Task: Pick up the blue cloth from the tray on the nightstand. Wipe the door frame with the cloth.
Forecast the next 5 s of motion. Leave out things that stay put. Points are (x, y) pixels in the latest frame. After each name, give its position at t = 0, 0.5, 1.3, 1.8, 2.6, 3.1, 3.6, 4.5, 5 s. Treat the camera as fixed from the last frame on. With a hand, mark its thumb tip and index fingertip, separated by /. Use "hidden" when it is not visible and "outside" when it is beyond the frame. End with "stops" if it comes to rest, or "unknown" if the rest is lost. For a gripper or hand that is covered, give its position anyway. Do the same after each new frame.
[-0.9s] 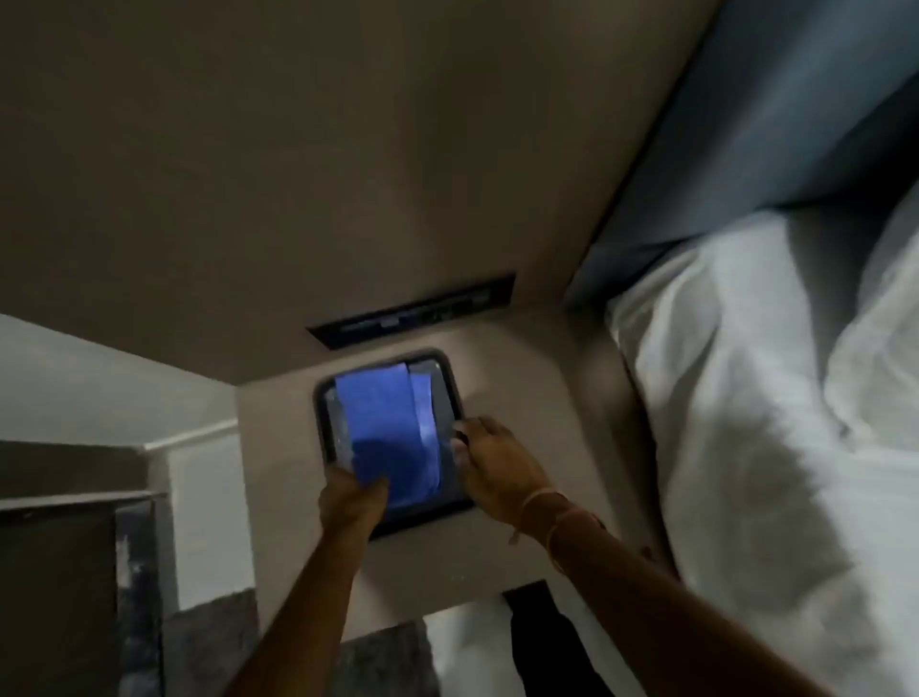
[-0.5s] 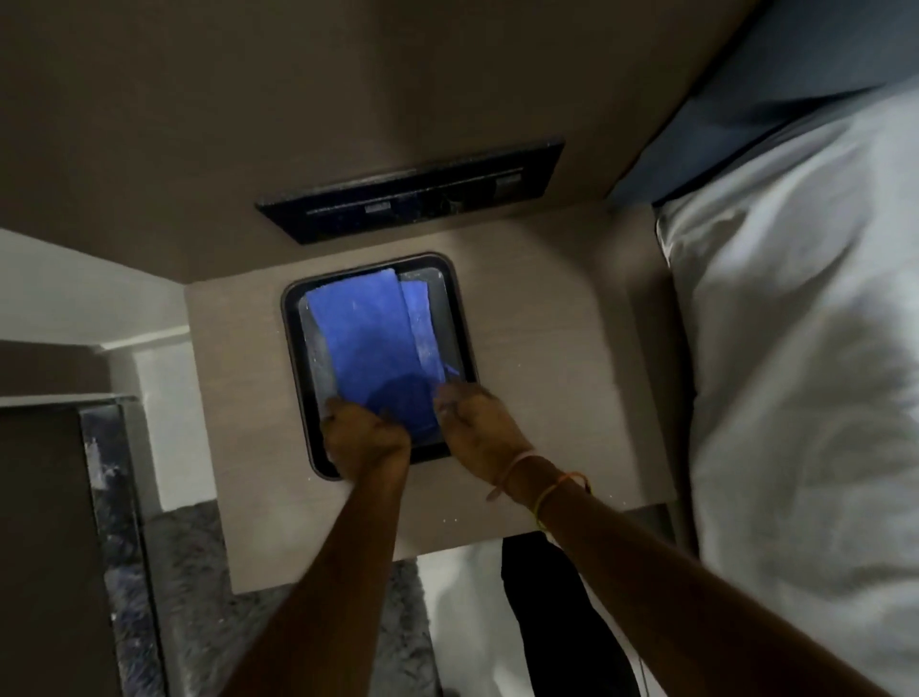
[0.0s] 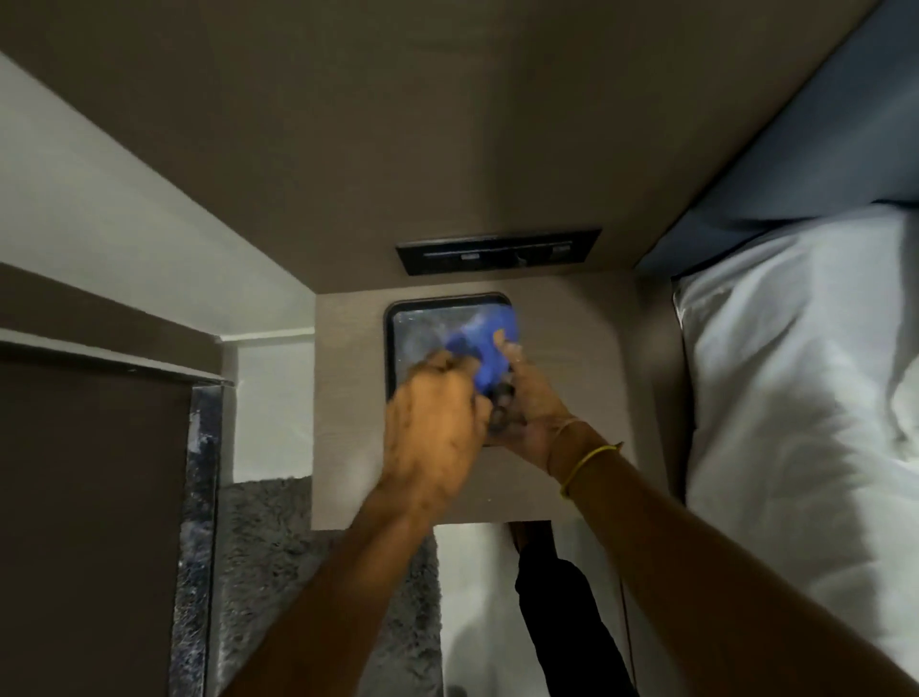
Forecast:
blue cloth: (484, 345) outside hidden hidden hidden hidden hidden hidden hidden

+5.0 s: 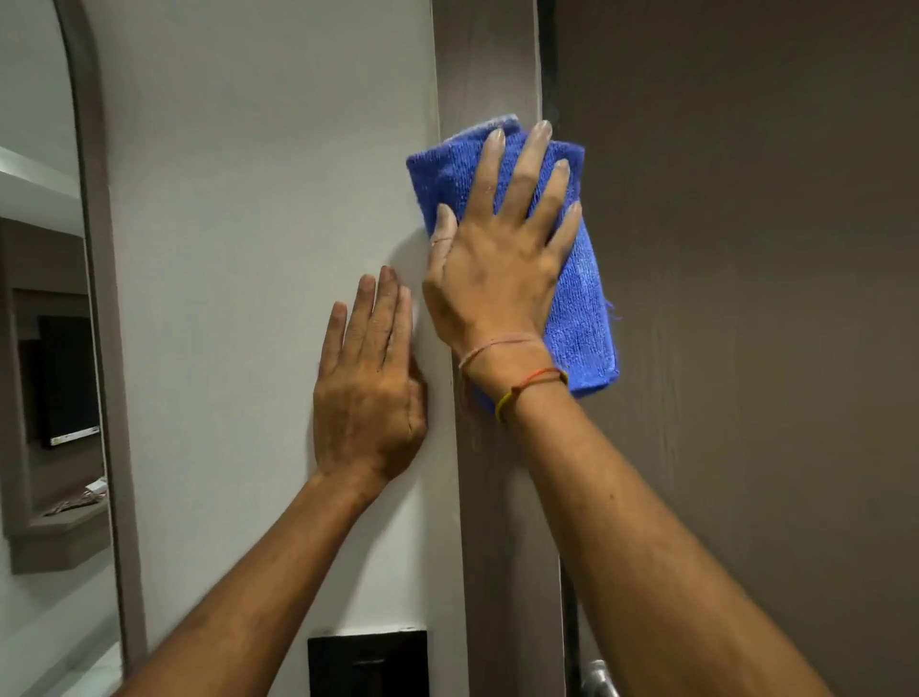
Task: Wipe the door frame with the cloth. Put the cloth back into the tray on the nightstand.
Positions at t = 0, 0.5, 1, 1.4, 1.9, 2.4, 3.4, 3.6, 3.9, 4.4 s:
blue cloth: (520, 251) (520, 236) (518, 223) (537, 230) (542, 227) (516, 213) (546, 478) (673, 584) outside hidden
left hand: (401, 353)/(394, 284) (399, 315)/(374, 251) (397, 317)/(373, 250) (395, 322)/(368, 253) (397, 325)/(368, 255) (397, 326)/(374, 257) (414, 384)/(416, 324) (741, 690)/(693, 563) outside unknown
right hand: (446, 214)/(506, 148) (447, 194)/(504, 122) (451, 177)/(493, 102) (497, 189)/(511, 106) (520, 173)/(521, 91) (438, 166)/(488, 85) (536, 479)/(541, 399) (702, 500)/(687, 468) outside unknown

